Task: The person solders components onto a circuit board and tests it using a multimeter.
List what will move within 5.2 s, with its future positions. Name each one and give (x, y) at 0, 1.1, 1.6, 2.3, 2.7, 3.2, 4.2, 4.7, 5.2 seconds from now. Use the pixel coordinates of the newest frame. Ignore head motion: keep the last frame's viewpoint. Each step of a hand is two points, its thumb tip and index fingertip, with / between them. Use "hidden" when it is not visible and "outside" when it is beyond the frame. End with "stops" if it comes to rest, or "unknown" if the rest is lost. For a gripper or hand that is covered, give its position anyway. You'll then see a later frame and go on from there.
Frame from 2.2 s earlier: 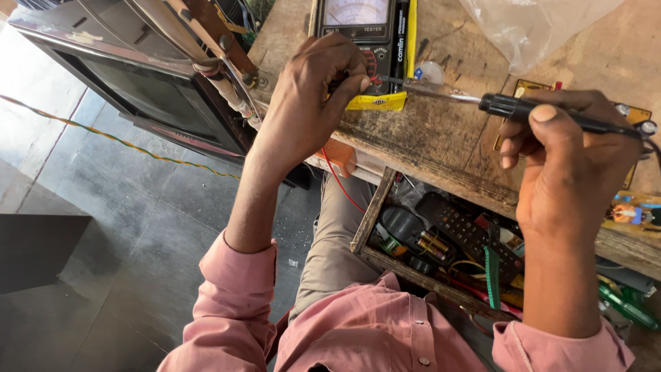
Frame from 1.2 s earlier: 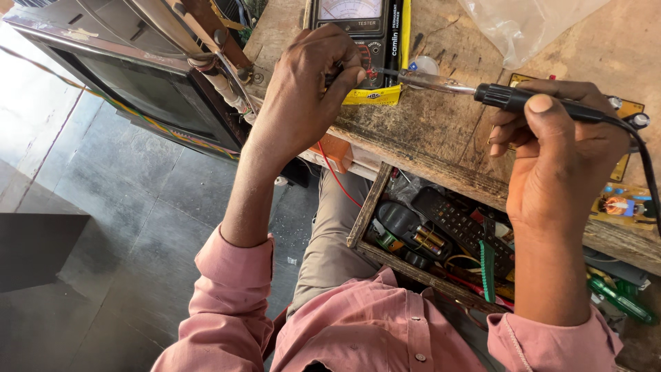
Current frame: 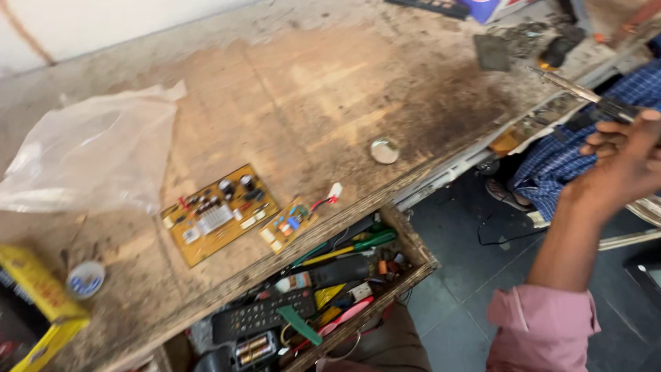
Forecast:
small circuit board with wired connector: (288, 224) (288, 224) (288, 224) (288, 224) (288, 224) (288, 224) (288, 224) (288, 239) (303, 187)
left hand: (72, 268)/(68, 262) outside outside outside outside outside (207, 273)/(125, 241) (188, 276)/(162, 262) (186, 281)/(159, 265)
right hand: (645, 126)/(623, 129) (488, 195)/(482, 198) (479, 252)/(474, 254) (474, 253)/(469, 252) (471, 215)/(467, 212) (349, 171)/(340, 158) (256, 240)/(206, 182) (276, 257)/(229, 168) (317, 198)/(285, 128)

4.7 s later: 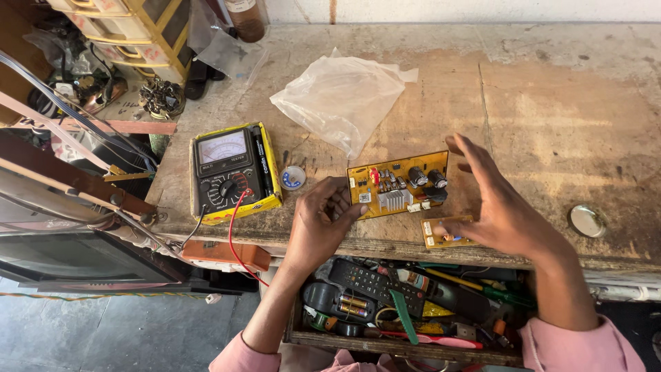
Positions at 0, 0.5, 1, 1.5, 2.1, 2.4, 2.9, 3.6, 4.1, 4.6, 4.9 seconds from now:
large yellow and green circuit board: (398, 185) (401, 186) (400, 188) (394, 180) (407, 204) (402, 199) (404, 197) (406, 196) (411, 194) stops
small circuit board with wired connector: (447, 231) (477, 199) (471, 177) (492, 173) stops
left hand: (366, 208)/(356, 188) (364, 210)/(354, 188) (363, 211)/(353, 187) (357, 203)/(336, 156) (348, 194)/(348, 216) (349, 189)/(352, 208) (351, 194)/(356, 197) (353, 195)/(355, 198) (362, 210)/(357, 190) stops
right hand: (439, 237)/(459, 144) (491, 214)/(504, 138) (473, 189)/(472, 167) (431, 218)/(441, 168) (467, 186)/(464, 200) (462, 192)/(458, 186) (464, 195)/(462, 183) (470, 195)/(468, 183) (476, 194)/(474, 180) (477, 200)/(479, 182) (475, 201)/(480, 181)

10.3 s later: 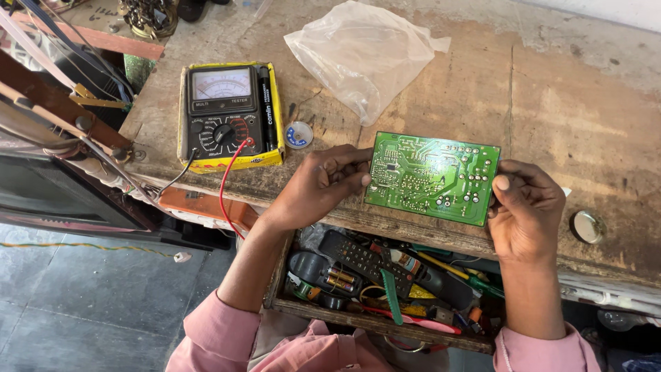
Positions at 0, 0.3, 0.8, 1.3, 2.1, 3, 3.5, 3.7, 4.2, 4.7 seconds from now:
large yellow and green circuit board: (432, 177) (430, 178) (431, 180) (416, 191) (396, 187) stops
red multimeter probe with lead: (221, 200) (221, 200) (221, 200) (221, 200) (221, 200) (243, 288) (186, 275) (231, 296) (272, 367) (363, 334)
grey multimeter probe with black lead: (180, 174) (180, 174) (180, 174) (180, 174) (180, 174) (189, 190) (236, 255) (224, 274) (148, 319) (275, 335)
left hand: (368, 180)/(376, 156) (369, 182)/(379, 158) (370, 183)/(381, 162) (366, 156)/(375, 127) (228, 246)/(182, 234) (186, 200)/(169, 196) (228, 280)/(254, 281) (227, 350)/(235, 302) (207, 345)/(217, 352) (89, 271)/(75, 290)
right hand: (501, 185)/(505, 170) (499, 185)/(500, 171) (500, 186)/(503, 174) (452, 234)/(454, 228) outside/(309, 361) outside/(268, 350) (252, 346)/(245, 333) (264, 358)/(257, 342) (253, 349)/(250, 314) outside

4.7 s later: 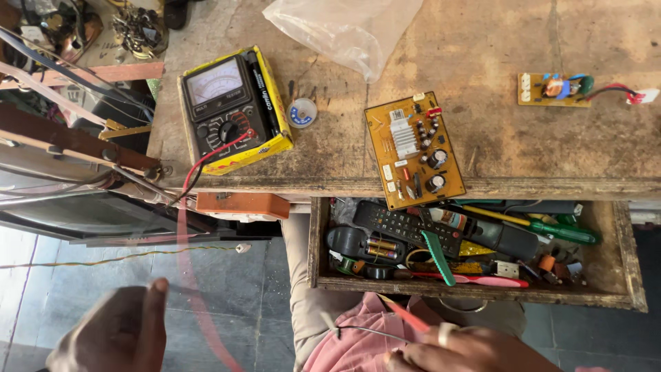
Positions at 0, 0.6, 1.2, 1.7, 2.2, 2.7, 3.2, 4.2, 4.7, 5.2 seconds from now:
red multimeter probe with lead: (411, 319) (281, 313) (489, 339) (451, 309) (499, 240) (482, 234) (484, 235) (474, 237) (477, 229) (481, 226)
grey multimeter probe with black lead: (330, 322) (311, 303) (367, 302) (405, 294) (172, 173) (214, 119) (242, 115) (132, 183) (338, 201) (345, 202)
left hand: (155, 297)/(150, 313) (387, 370)/(418, 343) outside/(458, 333) (397, 290)/(413, 266) (190, 163)/(180, 142) (213, 134)/(237, 107) (238, 151)/(256, 132) (190, 185)/(186, 151) (383, 213)/(358, 188) (398, 216)/(361, 183)
right hand: outside/(414, 355) (458, 344)/(442, 324) (427, 306)/(426, 282) (406, 342)/(418, 321) (469, 213)/(474, 191) (467, 214)/(472, 200) (467, 214)/(473, 194) (458, 221)/(470, 199) (457, 207)/(467, 188) (457, 206)/(471, 187)

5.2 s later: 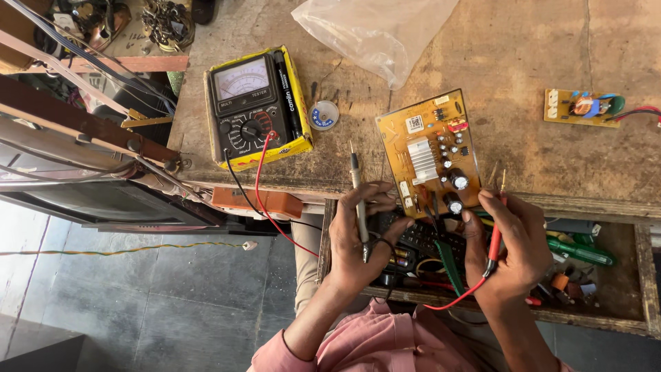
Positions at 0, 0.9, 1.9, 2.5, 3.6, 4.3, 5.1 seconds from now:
large yellow and green circuit board: (430, 157) (437, 162) (437, 150) (437, 149) (437, 150) (437, 151) (443, 139)
red multimeter probe with lead: (497, 236) (524, 194) (533, 176) (537, 178) (538, 177) (540, 181) (545, 182)
grey multimeter probe with black lead: (359, 204) (335, 206) (452, 285) (454, 281) stops
left hand: (409, 221)/(374, 185) (387, 209)/(345, 183) (446, 306)/(466, 283) (449, 296)/(469, 278) stops
right hand: (470, 214)/(485, 196) (486, 197)/(493, 161) (489, 182)/(496, 145) (496, 181)/(498, 145) (496, 183)/(498, 150) (494, 186)/(500, 152) (496, 176)/(500, 149)

